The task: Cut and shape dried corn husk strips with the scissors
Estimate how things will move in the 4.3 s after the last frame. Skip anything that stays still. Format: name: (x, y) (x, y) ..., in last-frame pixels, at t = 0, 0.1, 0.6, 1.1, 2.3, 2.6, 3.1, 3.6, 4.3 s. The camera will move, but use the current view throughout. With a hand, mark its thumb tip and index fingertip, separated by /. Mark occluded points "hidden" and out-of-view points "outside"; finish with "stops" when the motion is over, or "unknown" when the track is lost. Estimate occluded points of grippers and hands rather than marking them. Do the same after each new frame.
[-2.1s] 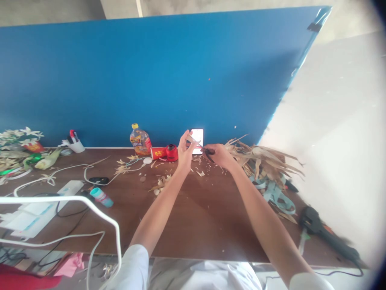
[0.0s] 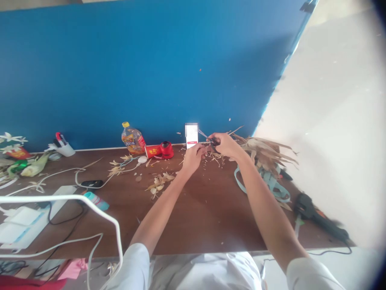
black-handled scissors: (210, 140) (210, 141) (217, 135) (256, 127) (211, 137) (206, 140) (203, 141) (206, 140) (201, 141)
small dried corn husk piece: (203, 148) (203, 149) hidden hidden (204, 149) (199, 147) (197, 145) (198, 146) (191, 135)
left hand: (205, 148)/(207, 152) (206, 148)/(208, 151) (220, 174)/(217, 180) (225, 185)/(231, 185) (208, 150)/(204, 156) (202, 148)/(200, 157) (200, 146)/(199, 151) (203, 148)/(202, 150) (193, 133)/(194, 137)
right hand: (211, 148)/(207, 141) (213, 148)/(207, 142) (221, 143)/(216, 138) (244, 135)/(244, 125) (211, 148)/(205, 139) (204, 149)/(199, 140) (203, 150)/(197, 139) (203, 149)/(200, 135) (200, 152)/(199, 145)

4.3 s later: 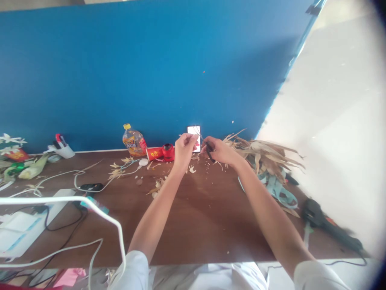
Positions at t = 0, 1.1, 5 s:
black-handled scissors: (206, 144) (207, 141) (226, 128)
left hand: (197, 136)/(198, 139) (198, 137)/(199, 140) outside
right hand: (205, 155)/(203, 148) (206, 151)/(204, 147) (215, 133)/(219, 124)

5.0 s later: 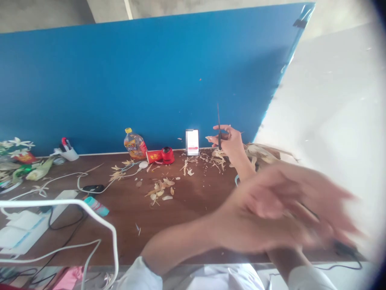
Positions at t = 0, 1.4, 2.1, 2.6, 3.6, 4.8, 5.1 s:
black-handled scissors: (220, 132) (207, 141) (207, 139) (203, 141) (204, 149) (200, 147) (201, 147)
small dried corn husk piece: hidden (199, 150) (197, 145) (196, 142) (189, 142) stops
left hand: (344, 236)/(337, 201) (200, 150)/(200, 154) (200, 145)/(195, 142) (197, 142)/(196, 141) (194, 146)/(193, 140) (192, 144)/(193, 144) (189, 142)/(192, 143)
right hand: (208, 137)/(214, 128) (203, 149)/(201, 141) (202, 146)/(202, 136) (200, 148)/(198, 140) (209, 154)/(202, 151) (203, 153)/(198, 148) (205, 153)/(200, 149)

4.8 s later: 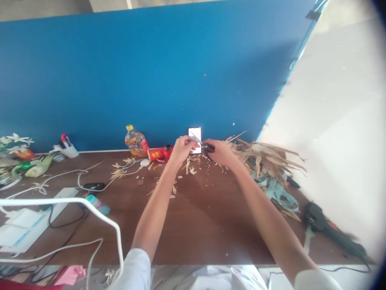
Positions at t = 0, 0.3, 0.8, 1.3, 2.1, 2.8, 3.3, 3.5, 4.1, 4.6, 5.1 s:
small dried corn husk piece: (194, 142) (192, 139) (196, 141) (194, 140) (192, 139) (192, 137) (194, 141) (194, 141) (194, 141) (200, 148) (202, 150)
left hand: (196, 142)/(197, 143) (194, 140)/(196, 142) (197, 142)/(200, 146) (198, 139)/(197, 144) (195, 139)/(195, 140) (193, 134)/(194, 137) (197, 141)/(197, 143) (196, 139)/(196, 143) (196, 141)/(196, 144) (203, 146)/(203, 150) (206, 150)/(202, 156)
right hand: (207, 152)/(202, 147) (209, 152)/(204, 147) (211, 151)/(205, 148) (212, 151)/(206, 151) (213, 152)/(211, 155) (210, 150)/(208, 151) (211, 152)/(209, 155) (211, 154)/(209, 157) (208, 152)/(206, 149) (207, 151)/(205, 147) (209, 150)/(204, 143)

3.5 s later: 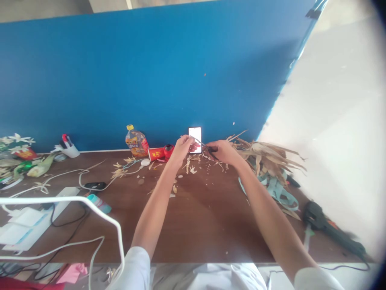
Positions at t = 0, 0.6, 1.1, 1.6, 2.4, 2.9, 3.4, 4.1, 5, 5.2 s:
small dried corn husk piece: (194, 141) (194, 141) (200, 147) (202, 149) (203, 144) (197, 140) stops
left hand: (196, 139)/(195, 142) (196, 140)/(196, 144) (203, 146)/(203, 150) (205, 150)/(202, 155) (204, 143)/(205, 148) (197, 137)/(198, 140) (195, 139)/(198, 141) (196, 138)/(193, 138) stops
right hand: (211, 153)/(208, 156) (208, 151)/(205, 148) (207, 150)/(204, 147) (209, 150)/(204, 143) (205, 147)/(203, 137) (204, 148)/(203, 139) (202, 151)/(198, 145) (204, 150)/(200, 143) stops

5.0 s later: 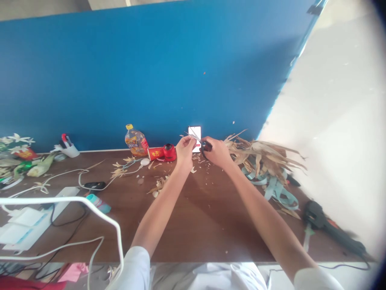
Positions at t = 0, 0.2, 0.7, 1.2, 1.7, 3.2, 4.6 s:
left hand: (196, 138)/(194, 138) (197, 138)/(194, 139) (197, 137)/(195, 138) (195, 136)/(195, 137) (195, 136)/(194, 140) (197, 141)/(197, 142) (197, 141)/(200, 144)

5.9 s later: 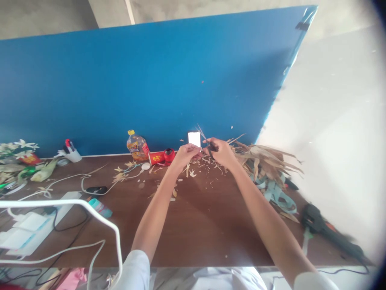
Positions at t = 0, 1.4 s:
black-handled scissors: (208, 143) (201, 148)
right hand: (206, 150)/(204, 143) (204, 156)/(200, 153)

